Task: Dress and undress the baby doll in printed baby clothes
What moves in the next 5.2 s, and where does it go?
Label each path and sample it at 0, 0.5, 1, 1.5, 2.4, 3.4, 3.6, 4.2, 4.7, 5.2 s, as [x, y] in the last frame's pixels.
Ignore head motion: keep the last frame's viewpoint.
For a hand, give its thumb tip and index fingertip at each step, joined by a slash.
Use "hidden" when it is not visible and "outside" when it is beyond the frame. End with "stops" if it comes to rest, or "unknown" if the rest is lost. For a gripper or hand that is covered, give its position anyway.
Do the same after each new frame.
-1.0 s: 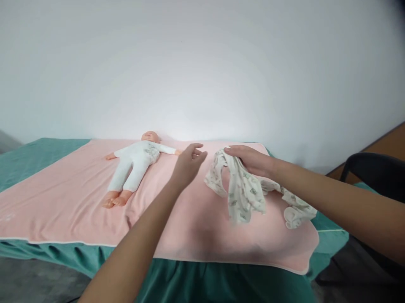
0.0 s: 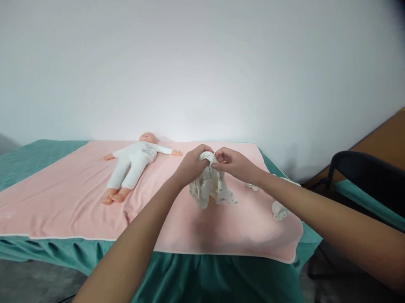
printed white baby shirt: [209, 180] [210, 177] [210, 182] [207, 177] [204, 177] [207, 194] [206, 189] [204, 174] [206, 172] [201, 172]
left hand: [208, 161]/[214, 156] [204, 167]/[205, 165] [197, 156]/[201, 158] [180, 164]/[190, 162] [184, 156]/[183, 163] [198, 183]/[198, 180] [195, 174]/[191, 166] [196, 161]/[193, 156] [198, 172]/[197, 165] [187, 182]/[189, 175]
right hand: [214, 167]/[214, 163] [221, 160]/[219, 163] [213, 156]/[212, 158] [231, 159]/[222, 161] [230, 156]/[223, 157] [216, 181]/[216, 178] [215, 174]/[218, 169] [212, 160]/[216, 157] [210, 169]/[215, 162] [204, 179]/[204, 170]

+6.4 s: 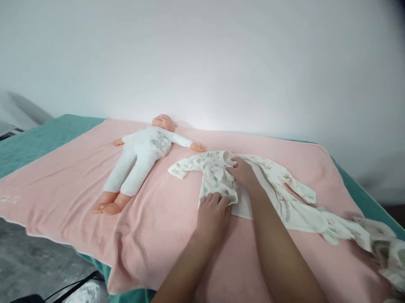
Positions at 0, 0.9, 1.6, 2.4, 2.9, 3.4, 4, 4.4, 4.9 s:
printed white baby shirt: [239, 187] [226, 186] [236, 185] [238, 187] [238, 191] [215, 190] stops
baby doll with white cloth body: [146, 149] [146, 149] [146, 149] [146, 149] [146, 149] [145, 152] [169, 147] [247, 173] [246, 176]
left hand: [229, 205]/[231, 205] [173, 164]/[175, 161] [205, 196]/[211, 189] [205, 207]/[212, 201] [190, 195]/[198, 189] [119, 149]/[127, 157] [142, 142]/[157, 145] [236, 174]/[233, 165] [219, 166]/[216, 159]
right hand: [227, 168]/[230, 160] [216, 168]/[215, 160] [218, 175]/[223, 163] unknown

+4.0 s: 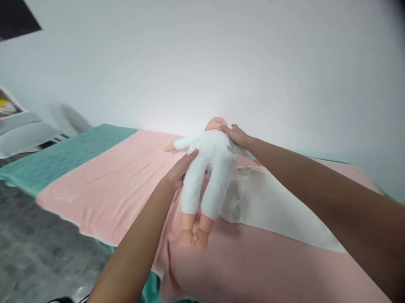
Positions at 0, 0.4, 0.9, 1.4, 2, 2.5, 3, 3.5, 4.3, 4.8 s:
printed white baby shirt: [269, 204] [269, 204] [269, 204] [256, 203] [265, 203] [264, 198] [262, 195] [334, 219] [347, 209] [305, 215]
baby doll with white cloth body: [211, 157] [296, 187] [292, 190] [288, 192] [308, 199] [311, 194] [300, 189] [282, 191] [292, 194] [276, 183]
left hand: [198, 151]/[204, 154] [294, 186]/[281, 177] [263, 178]/[257, 171] [248, 178]/[247, 176] [235, 171]/[234, 171] [238, 174]/[232, 176] [244, 167]/[242, 171] [287, 166]/[285, 170] [315, 185]/[308, 191] [327, 189]/[325, 183]
right hand: [222, 124]/[232, 125] [296, 146]/[303, 144] [286, 150]/[284, 147] [244, 168]/[245, 162] [251, 176]/[257, 172] [319, 158]/[317, 150] [336, 179]/[327, 171] [306, 186]/[298, 172] [321, 185]/[301, 177] [329, 197]/[337, 200]

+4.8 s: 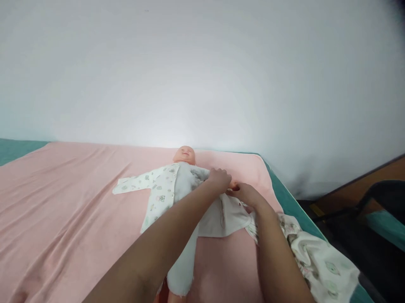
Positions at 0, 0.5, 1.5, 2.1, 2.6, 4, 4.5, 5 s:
printed white baby shirt: [212, 215] [213, 204] [190, 192] [175, 196] [171, 196] [143, 227] [143, 227] [173, 205]
baby doll with white cloth body: [186, 189] [181, 192] [179, 201] [181, 210] stops
left hand: [225, 186]/[227, 181] [222, 181]/[225, 175] [194, 173]/[193, 174] [186, 165]/[191, 162] [185, 168]/[190, 162] [140, 251]/[139, 252] [130, 242]/[134, 229] [156, 182]/[169, 181]
right hand: [228, 193]/[234, 194] [243, 174]/[244, 178] [190, 180]/[190, 171] [187, 196]/[184, 189] [166, 220]/[165, 225] unknown

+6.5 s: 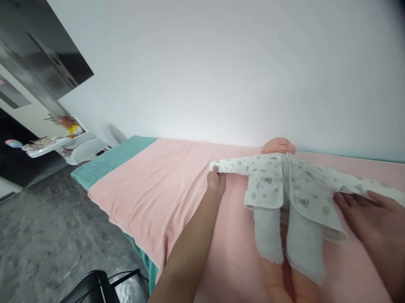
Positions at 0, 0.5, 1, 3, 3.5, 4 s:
printed white baby shirt: [286, 185] [285, 188] [295, 187] hidden hidden hidden
printed white baby pants: hidden hidden hidden [313, 301] [295, 297] hidden
left hand: [216, 166]/[217, 162] [212, 172]/[206, 167] [266, 215]/[264, 193] [318, 218]/[346, 243] unknown

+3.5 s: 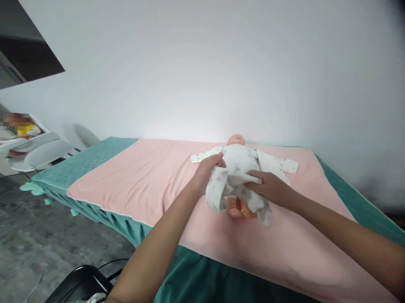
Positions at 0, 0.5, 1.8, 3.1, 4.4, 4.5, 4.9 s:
printed white baby pants: [233, 189] [262, 178] [232, 182] [240, 198] [246, 223] [247, 221] [242, 206]
right hand: [244, 182]/[244, 185] [257, 143]/[254, 159] [254, 180]/[246, 176] [245, 181]/[238, 176] [257, 214]/[249, 204] [260, 213]/[251, 201] [263, 202]/[256, 186]

